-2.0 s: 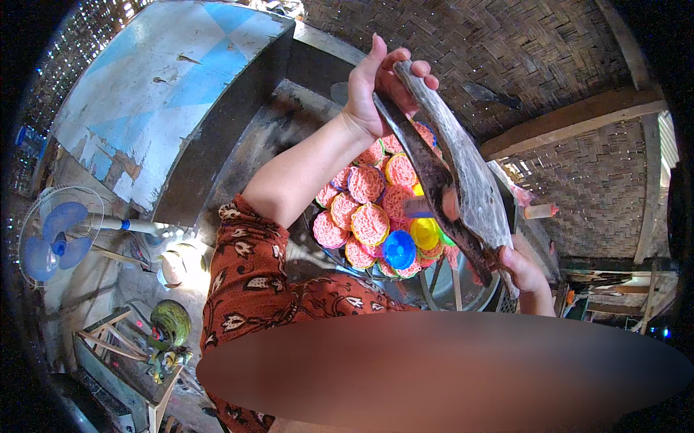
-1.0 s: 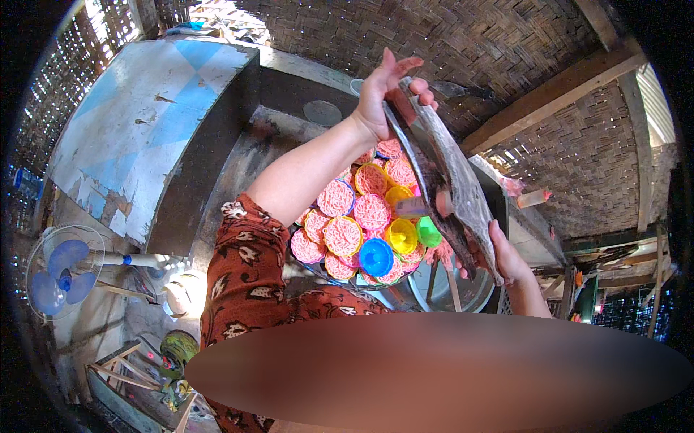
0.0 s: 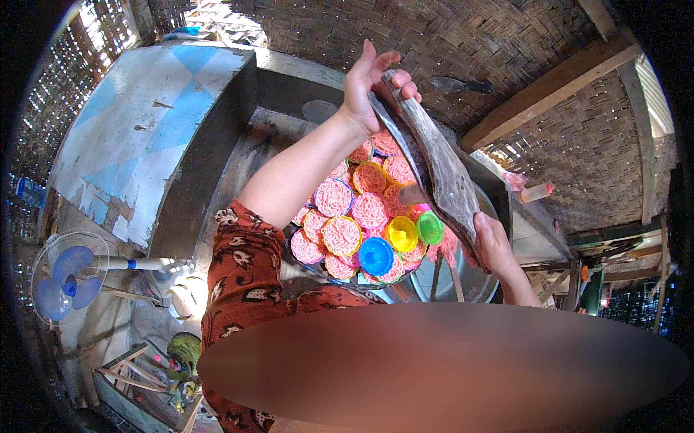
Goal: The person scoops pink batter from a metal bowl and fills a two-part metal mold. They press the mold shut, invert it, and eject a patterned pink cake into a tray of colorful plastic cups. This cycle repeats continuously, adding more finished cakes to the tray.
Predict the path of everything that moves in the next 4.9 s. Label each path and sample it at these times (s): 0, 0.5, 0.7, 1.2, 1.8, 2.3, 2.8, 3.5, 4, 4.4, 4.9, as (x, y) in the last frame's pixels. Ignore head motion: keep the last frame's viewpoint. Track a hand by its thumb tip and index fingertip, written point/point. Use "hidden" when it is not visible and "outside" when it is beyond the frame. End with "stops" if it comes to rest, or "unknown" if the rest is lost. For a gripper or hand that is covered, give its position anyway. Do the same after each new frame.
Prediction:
dark wooden press handle with metal barrel: (421, 186) (465, 189) (465, 161) (497, 247) (412, 270) (184, 285) (124, 264) (140, 269) (139, 305) (139, 296) (140, 289)
wooden press handle with white plunger: (449, 182) (490, 189) (490, 184) (542, 295) (542, 311) (296, 199) (101, 181) (127, 199) (136, 234) (152, 212) (163, 204)
wooden-handled batter spatula: (455, 279) (455, 279) (455, 279) (455, 279) (455, 279) (449, 272) (442, 265) hidden hidden hidden hidden
left hand: (362, 41)/(401, 54) (394, 41)/(452, 74) (460, 203)/(473, 158) (475, 249)/(481, 234) (418, 296)/(433, 271) (161, 280)/(191, 250) (98, 252)/(111, 209) (121, 268)/(132, 207) (122, 296)/(125, 243) (124, 277)/(130, 237) (127, 267)/(135, 236)
right hand: (478, 212)/(459, 229) (509, 243)/(467, 228) (493, 255)/(462, 223) (521, 290)/(569, 280) (564, 334)/(576, 322) (448, 261)/(471, 238) (442, 277)/(444, 267) (451, 257)/(451, 248) (414, 197)/(413, 191) stops

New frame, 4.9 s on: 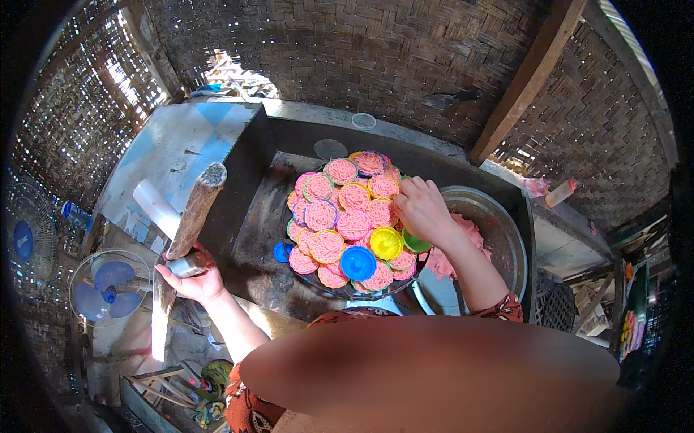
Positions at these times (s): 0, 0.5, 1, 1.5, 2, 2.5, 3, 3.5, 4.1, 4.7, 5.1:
dark wooden press handle with metal barrel: (165, 286) (166, 286) (165, 285) (161, 279) (150, 268) (142, 293) (135, 309) (364, 275) (477, 282) (472, 247) (484, 258)
wooden press handle with white plunger: (189, 224) (191, 225) (190, 223) (162, 227) (147, 217) (134, 238) (139, 256) (420, 321) (426, 328) (428, 300) (439, 307)
wooden-handled batter spatula: hidden hidden hidden (460, 288) (468, 273) (440, 265) (443, 293) (512, 281) (528, 300) (563, 310) (529, 293)
left hand: (157, 268)/(165, 246) (157, 267)/(167, 252) (156, 267)/(163, 250) (150, 264)/(159, 232) (140, 261)/(151, 222) (130, 282)/(138, 240) (123, 293)/(131, 245) (409, 286)/(405, 255) (476, 310)/(482, 277) (473, 270)/(474, 238) (484, 284)/(492, 254)
right hand: (403, 209)/(405, 206) (405, 197)/(408, 192) (421, 217)/(415, 207) (464, 296)/(469, 290) (472, 281)/(470, 272) (452, 276)/(449, 267) (458, 300)/(454, 293) (533, 308)/(516, 301) (535, 326)/(545, 300) (574, 339)/(587, 329) (541, 317)/(549, 310)

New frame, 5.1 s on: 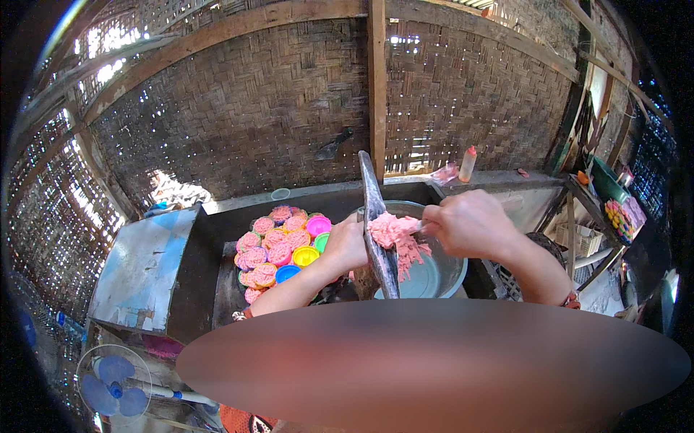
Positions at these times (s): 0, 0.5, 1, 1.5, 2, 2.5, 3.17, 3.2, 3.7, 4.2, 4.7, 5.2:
dark wooden press handle with metal barrel: (376, 227) (375, 225) (373, 202) (371, 198) (366, 200) (276, 201) (303, 255) (303, 254) (305, 252) (280, 257) (295, 239) (288, 253)
wooden press handle with white plunger: (364, 281) (365, 279) (399, 249) (394, 275) (389, 273) (355, 258) (330, 230) (326, 229) (314, 229) (379, 153) (310, 195) (304, 216)
wooden-handled batter spatula: (421, 226) (422, 236) (435, 228) (416, 247) (412, 246) hidden hidden hidden hidden hidden hidden hidden
left hand: (388, 244)/(383, 223) (378, 239)/(375, 222) (378, 214)/(381, 198) (378, 207)/(380, 201) (371, 204)/(376, 200) (314, 221)/(313, 204) (318, 282)/(314, 244) (319, 278)/(315, 246) (320, 273)/(312, 238) (199, 199)/(234, 98) (249, 184)/(254, 149) (221, 197)/(239, 184)
right hand: (434, 231)/(442, 223) (446, 232)/(444, 226) (450, 240)/(455, 233) (432, 249)/(440, 243) (428, 249)/(433, 241) (412, 244)/(371, 245) (346, 284)/(330, 227) (346, 286)/(328, 229) (330, 281)/(318, 221) (364, 240)/(333, 268) (357, 233)/(346, 261) (368, 229)/(361, 259)

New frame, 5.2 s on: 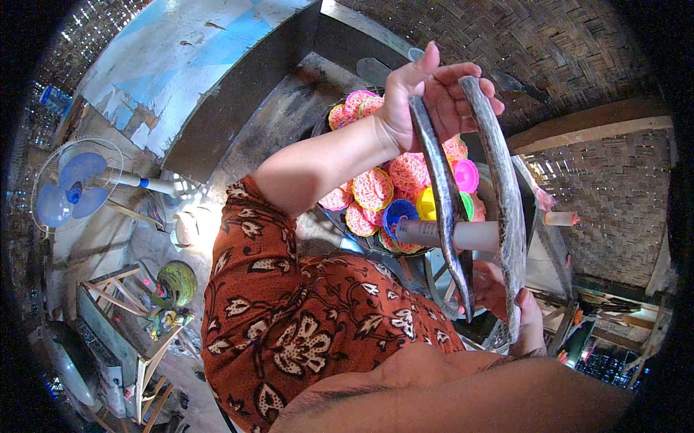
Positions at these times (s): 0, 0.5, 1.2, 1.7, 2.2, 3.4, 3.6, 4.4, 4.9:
dark wooden press handle with metal barrel: (447, 225) (458, 209) (459, 216) (486, 210) (476, 210) (466, 218) (479, 213) (526, 282) (492, 222)
wooden press handle with white plunger: (512, 222) (512, 208) (499, 218) (536, 219) (510, 211) (491, 214) (505, 220) (554, 345) (534, 358)
left hand: (416, 42)/(472, 65) (417, 30)/(465, 53) (410, 34)/(450, 67) outside/(554, 14) (461, 41)/(490, 65) (459, 43)/(473, 79) (460, 14)/(520, 62) (524, 279)/(527, 257) (493, 249)/(502, 233)
right hand: (529, 300)/(476, 264) (529, 279)/(481, 246) (512, 289)/(478, 245) (538, 279)/(480, 243) (529, 243)/(487, 247) (507, 261)/(482, 255) (497, 284)/(484, 249) (550, 318)/(583, 328) (561, 367)/(577, 359)

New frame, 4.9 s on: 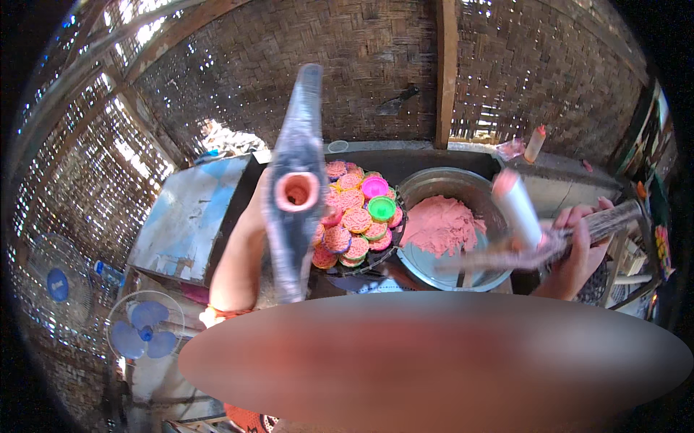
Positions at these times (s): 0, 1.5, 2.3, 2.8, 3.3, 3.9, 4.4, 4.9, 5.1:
dark wooden press handle with metal barrel: (296, 192) (176, 283) (169, 276) (176, 274) (213, 267) (422, 227) (419, 211) (435, 209) (439, 210)
wooden press handle with white plunger: (537, 251) (190, 232) (170, 236) (181, 240) (308, 261) (396, 263) (399, 241) (412, 240) (415, 246)
wooden-handled batter spatula: hidden (482, 250) (465, 231) (451, 263) (484, 238) (498, 214) (475, 215) (494, 203) (487, 210)
left hand: (323, 203)/(325, 192) (164, 273)/(170, 257) (161, 269)/(166, 249) (169, 268)/(177, 241) (252, 275)/(243, 248) (428, 245)/(426, 218) (425, 224)/(421, 203) (438, 220)/(432, 203) (442, 218)/(434, 202)
right hand: (576, 222)/(595, 195) (486, 259)/(489, 249) (478, 236)/(472, 227) (469, 265)/(461, 261) (496, 247)/(490, 243) (518, 222)/(509, 201) (488, 223)/(486, 215) (515, 210)/(508, 200) (486, 219)/(481, 209)

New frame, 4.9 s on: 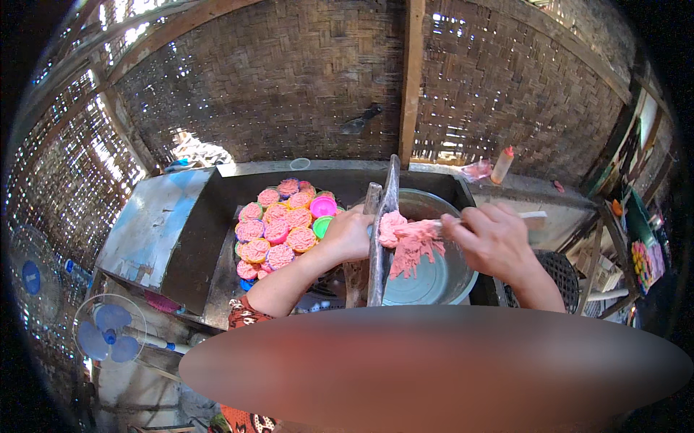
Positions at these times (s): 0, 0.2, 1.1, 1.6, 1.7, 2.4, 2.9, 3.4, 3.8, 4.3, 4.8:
dark wooden press handle with metal barrel: (384, 229) (389, 231) (378, 218) (383, 222) (379, 220) (393, 196) (391, 197) (283, 169) (300, 212) (311, 241) (265, 265)
wooden press handle with white plunger: (359, 260) (362, 266) (362, 253) (366, 246) (375, 264) (408, 241) (405, 248) (355, 220) (373, 248) (375, 234) (284, 252)
wooden-handled batter spatula: (439, 225) (434, 233) (459, 222) (447, 240) (443, 242) (445, 200) (435, 196) (445, 230) (424, 278) stops
left hand: (386, 241)/(382, 224) (390, 239)/(384, 223) (385, 236)/(381, 215) (393, 239)/(386, 223) (389, 236)/(384, 220) (392, 196)/(394, 192) (399, 211)/(394, 198) (316, 179)/(314, 170) (334, 234)/(338, 185) (328, 263)/(324, 240) (309, 296)/(306, 259)
right hand: (461, 234)/(453, 223) (432, 241)/(425, 231) (474, 231)/(481, 217) (433, 237)/(429, 229) (447, 234)/(447, 229) (453, 214)/(461, 206) (444, 211)/(451, 203) (448, 238)/(454, 223) (436, 239)/(371, 247) (366, 292)/(378, 224) (313, 318)/(290, 281)

